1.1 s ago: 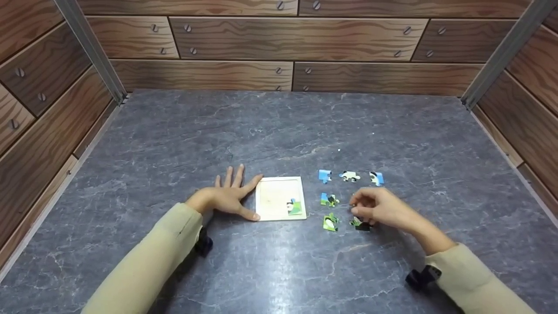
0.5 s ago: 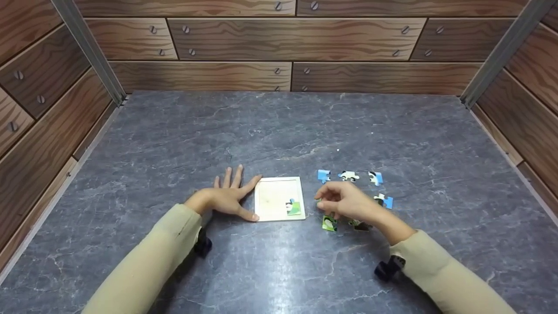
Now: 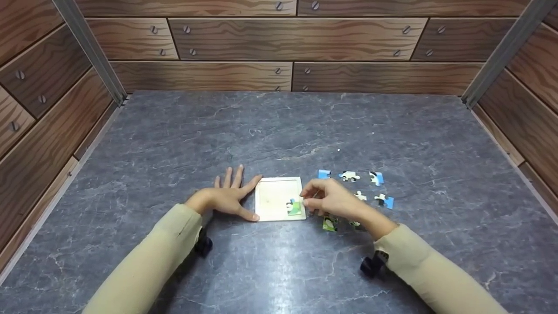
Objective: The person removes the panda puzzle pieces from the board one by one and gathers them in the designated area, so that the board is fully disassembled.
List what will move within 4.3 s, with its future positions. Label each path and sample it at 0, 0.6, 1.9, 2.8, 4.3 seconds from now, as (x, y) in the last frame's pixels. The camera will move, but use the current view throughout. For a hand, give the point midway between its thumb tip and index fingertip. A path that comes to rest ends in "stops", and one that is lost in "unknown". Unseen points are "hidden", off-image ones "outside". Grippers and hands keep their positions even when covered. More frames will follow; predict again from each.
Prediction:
green and white panda corner puzzle piece: (293, 208) (293, 208) (292, 208) (302, 204) (371, 213)
right hand: (309, 204) (299, 204) (299, 209) (309, 201) (376, 209)

